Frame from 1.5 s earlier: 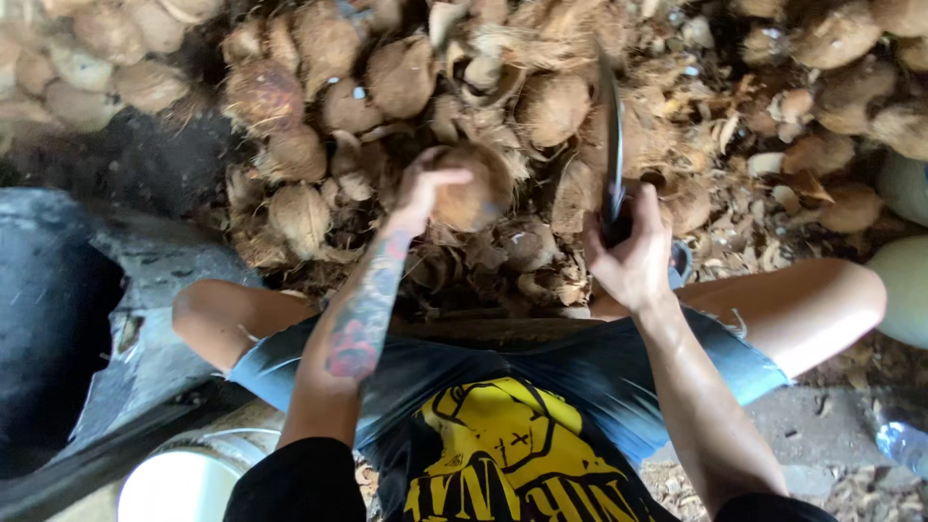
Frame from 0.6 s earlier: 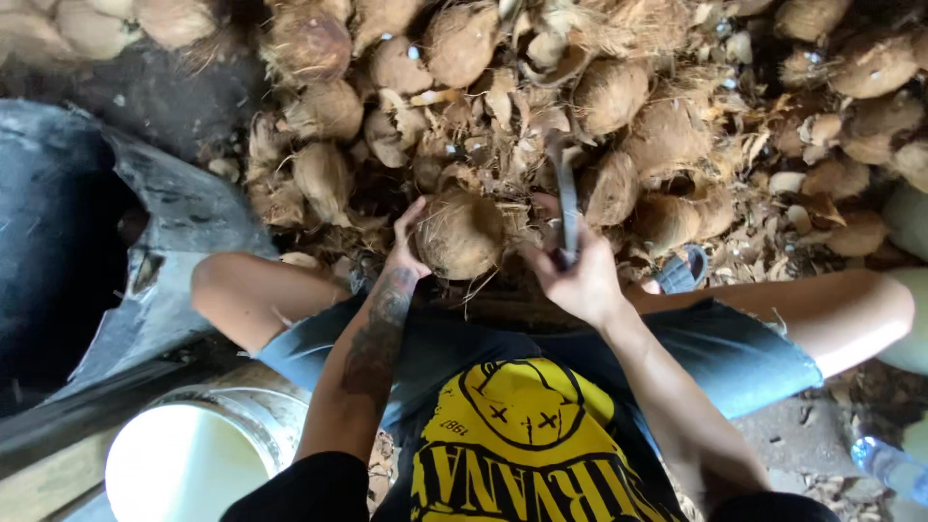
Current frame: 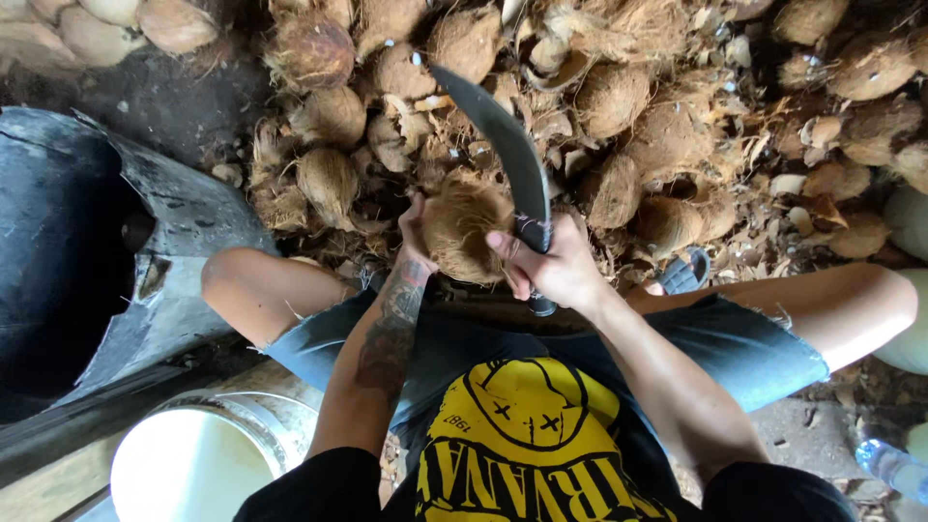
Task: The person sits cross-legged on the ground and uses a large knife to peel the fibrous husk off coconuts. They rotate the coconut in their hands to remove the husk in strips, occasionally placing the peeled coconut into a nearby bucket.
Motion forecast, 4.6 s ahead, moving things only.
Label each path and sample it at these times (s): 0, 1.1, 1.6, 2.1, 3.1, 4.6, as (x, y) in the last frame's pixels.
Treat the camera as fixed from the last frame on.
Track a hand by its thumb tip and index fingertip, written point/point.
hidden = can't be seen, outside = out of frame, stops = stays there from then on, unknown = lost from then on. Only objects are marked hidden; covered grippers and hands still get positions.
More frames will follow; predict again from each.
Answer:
brown coconut: (467, 232) (424, 193) (436, 193) (440, 196) (440, 196) (434, 223)
large curved knife: (519, 167) (551, 209) (491, 241) (490, 235) (591, 197) (548, 233)
left hand: (423, 200)/(468, 188) (364, 181)/(410, 161) (397, 180)/(424, 168) (406, 182)/(431, 173) (390, 173)/(433, 166) (382, 194)/(384, 196)
right hand: (492, 242)/(505, 273) (524, 272)/(531, 275) (511, 306)/(523, 313) (511, 307)/(515, 302) (523, 282)/(529, 296) (554, 273)/(567, 292)

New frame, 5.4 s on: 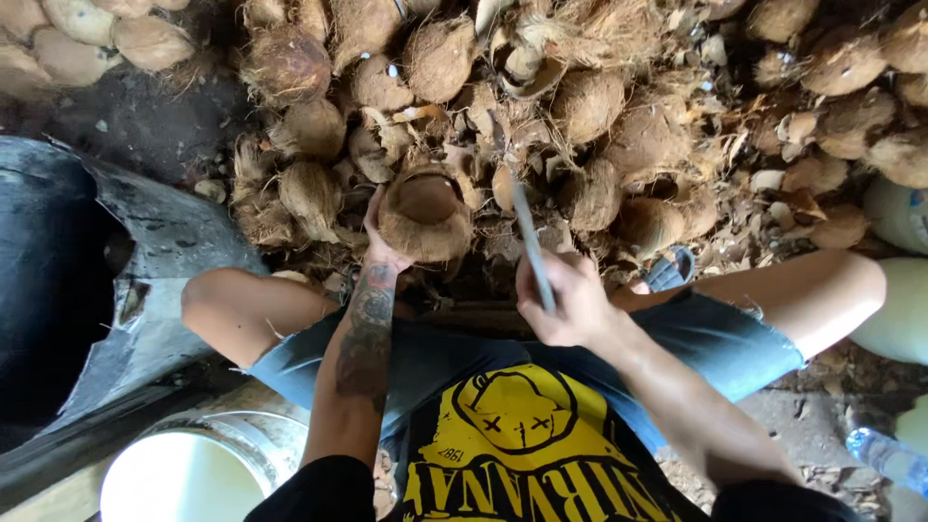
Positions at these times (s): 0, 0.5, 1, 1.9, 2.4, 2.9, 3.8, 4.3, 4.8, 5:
brown coconut: (425, 215) (428, 233) (407, 205) (418, 196) (403, 188) (413, 186) (421, 197) (410, 184) (408, 190) (410, 192)
large curved knife: (529, 239) (536, 226) (512, 253) (474, 232) (444, 230) (456, 229) (776, 367) (573, 197) (513, 226) (615, 275)
left hand: (377, 193)/(410, 187) (368, 190)/(415, 177) (355, 196)/(384, 187) (378, 189)/(403, 182) (366, 181)/(384, 167) (373, 180)/(388, 178) (389, 199)/(394, 178) (363, 189)/(385, 169) stops
right hand: (516, 302)/(522, 304) (547, 276)/(554, 287) (512, 303)/(524, 335) (494, 312)/(500, 318) (463, 316)/(459, 314) (476, 309)/(489, 322) (608, 424)/(574, 431) (512, 298)/(519, 296) (507, 283)/(507, 292) (495, 284)/(499, 290)

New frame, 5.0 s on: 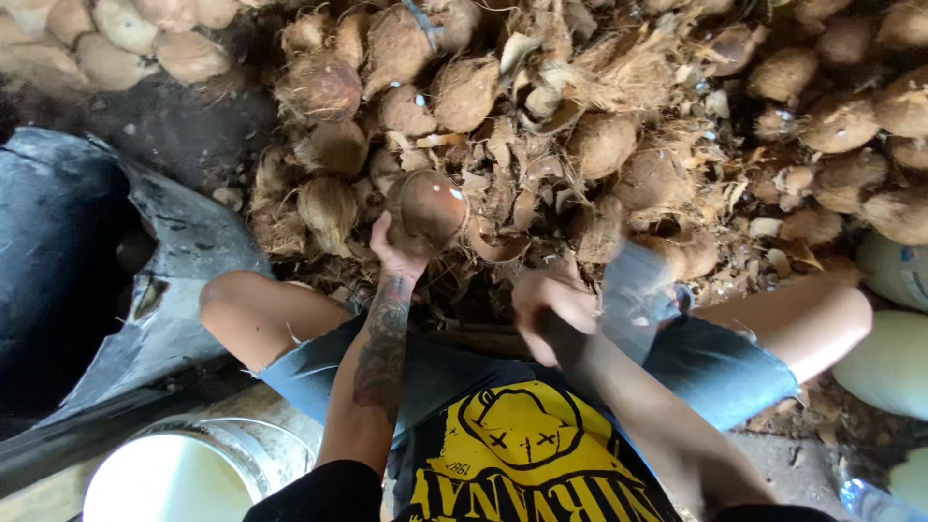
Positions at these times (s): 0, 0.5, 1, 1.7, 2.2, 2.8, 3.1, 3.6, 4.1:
large curved knife: (624, 304) (606, 294) (556, 243) (629, 282) (518, 240) (487, 232) (619, 356) (597, 277) (536, 231)
left hand: (380, 212)/(407, 187) (398, 214)/(420, 203) (380, 219)/(413, 193) (409, 195)/(377, 203) (411, 202)/(391, 193) (397, 196)/(403, 182) (397, 201)/(389, 198) (403, 201)/(385, 196) (396, 199)/(418, 197)
right hand: (507, 305)/(510, 312) (518, 317)/(516, 318) (517, 330)/(525, 334) (519, 314)/(525, 319) (502, 310)/(499, 311) (464, 317)/(474, 318) (493, 298)/(497, 316) (494, 296)/(499, 317) (522, 280)/(524, 301)

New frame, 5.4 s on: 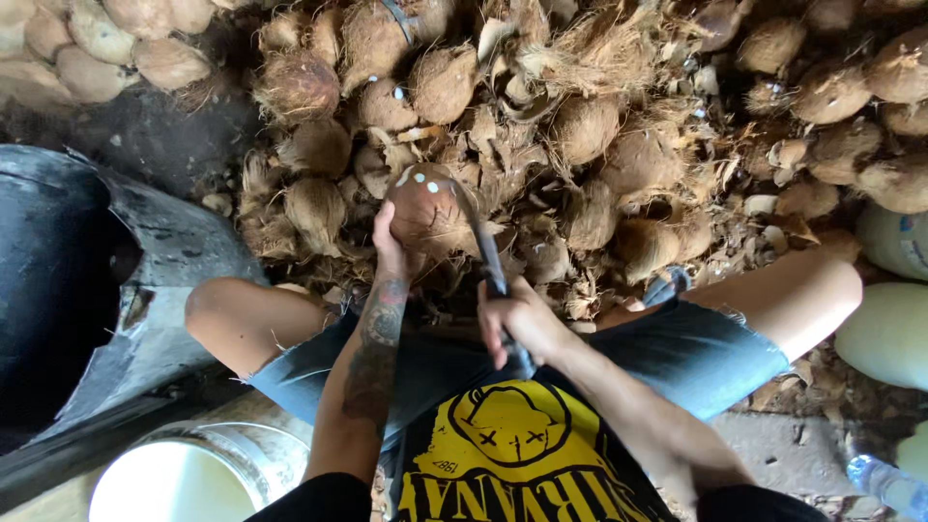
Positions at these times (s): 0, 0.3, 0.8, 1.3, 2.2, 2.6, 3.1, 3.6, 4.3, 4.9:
brown coconut: (431, 210) (425, 210) (409, 210) (394, 196) (417, 207) (421, 227) (391, 218) (423, 218) (413, 224) (410, 230)
large curved knife: (486, 249) (592, 355) (580, 234) (499, 219) (461, 238) (550, 210) (492, 254) (498, 266) (519, 254) (493, 261)
left hand: (383, 198)/(407, 189) (390, 200)/(409, 203) (369, 198)/(394, 198) (345, 193)/(374, 181) (383, 198)/(391, 192) (383, 212)/(405, 205) (352, 218)/(389, 195) (374, 210)/(410, 195) (353, 226)/(371, 202) (350, 221)/(395, 203)
right hand: (481, 337)/(485, 353) (495, 302)/(497, 318) (495, 286)/(499, 288) (507, 291)/(509, 288) (494, 297)/(503, 302) (502, 303)/(497, 322) (499, 300)/(504, 319) (504, 319)/(516, 336) (503, 267)/(520, 295) (506, 317)/(518, 327)

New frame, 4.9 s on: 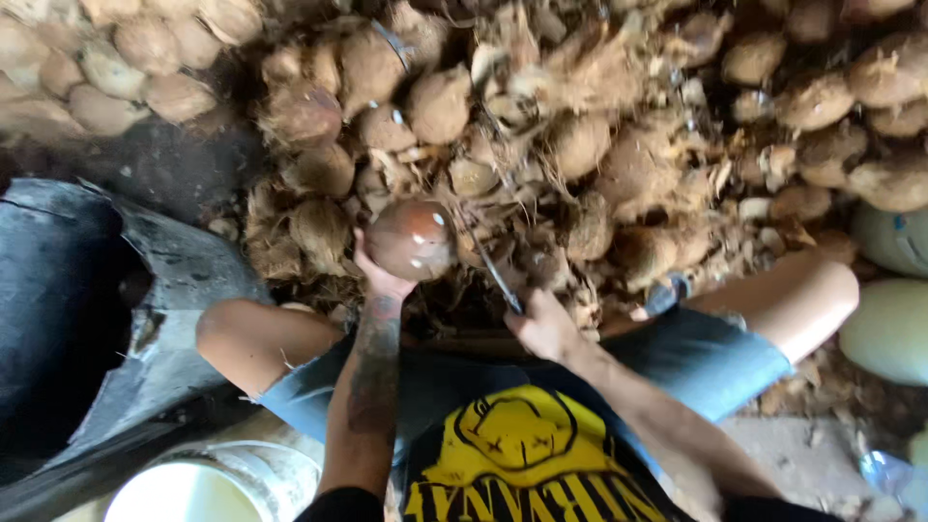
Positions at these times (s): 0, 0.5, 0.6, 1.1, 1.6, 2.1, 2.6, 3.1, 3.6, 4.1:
brown coconut: (410, 241) (401, 236) (390, 239) (403, 231) (408, 231) (417, 228) (399, 226) (397, 215) (410, 236) (410, 232)
large curved knife: (492, 268) (518, 276) (510, 253) (517, 275) (484, 270) (563, 260) (650, 282) (460, 261) (667, 353) (486, 262)
left hand: (352, 232)/(395, 215) (350, 219)/(387, 217) (338, 209)/(373, 209) (347, 221)/(382, 209) (359, 213)/(396, 210) (377, 225)/(397, 212) (361, 225)/(380, 213) (348, 233)/(366, 208) (366, 224)/(400, 220) (364, 226)/(393, 219)
right hand: (506, 322)/(518, 333) (504, 318)/(517, 346) (517, 309)/(530, 337) (503, 314)/(510, 322) (496, 315)/(503, 322) (496, 324)/(509, 330) (497, 292)/(497, 313) (470, 325)/(480, 338) (512, 309)/(513, 312) (497, 329)/(500, 338)

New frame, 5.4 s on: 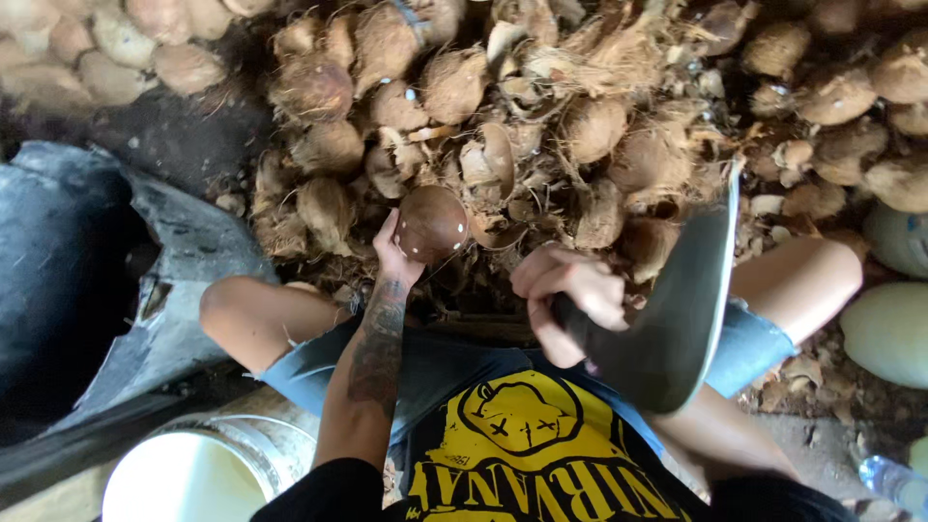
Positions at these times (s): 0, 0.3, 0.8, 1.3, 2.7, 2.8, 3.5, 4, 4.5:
brown coconut: (431, 225) (433, 225) (414, 213) (423, 227) (427, 232) (420, 234) (429, 217) (429, 220) (421, 224)
large curved knife: (682, 312) (497, 252) (535, 177) (526, 264) (723, 159) (777, 268) (502, 319) (469, 256) (525, 152)
left hand: (396, 205)/(416, 202) (393, 209)/(411, 200) (370, 209)/(396, 198) (373, 215)/(404, 202) (377, 213)/(417, 205) (374, 218)/(417, 210) (389, 203)/(414, 209) (390, 201)/(417, 209) (380, 205)/(414, 198)
right hand: (511, 291)/(510, 301) (515, 309)/(526, 312) (498, 289)/(506, 284) (523, 314)/(526, 320) (586, 277)/(607, 272) (568, 298)/(582, 290) (516, 318)/(520, 295) (512, 299)/(513, 274) (529, 215)/(546, 196)

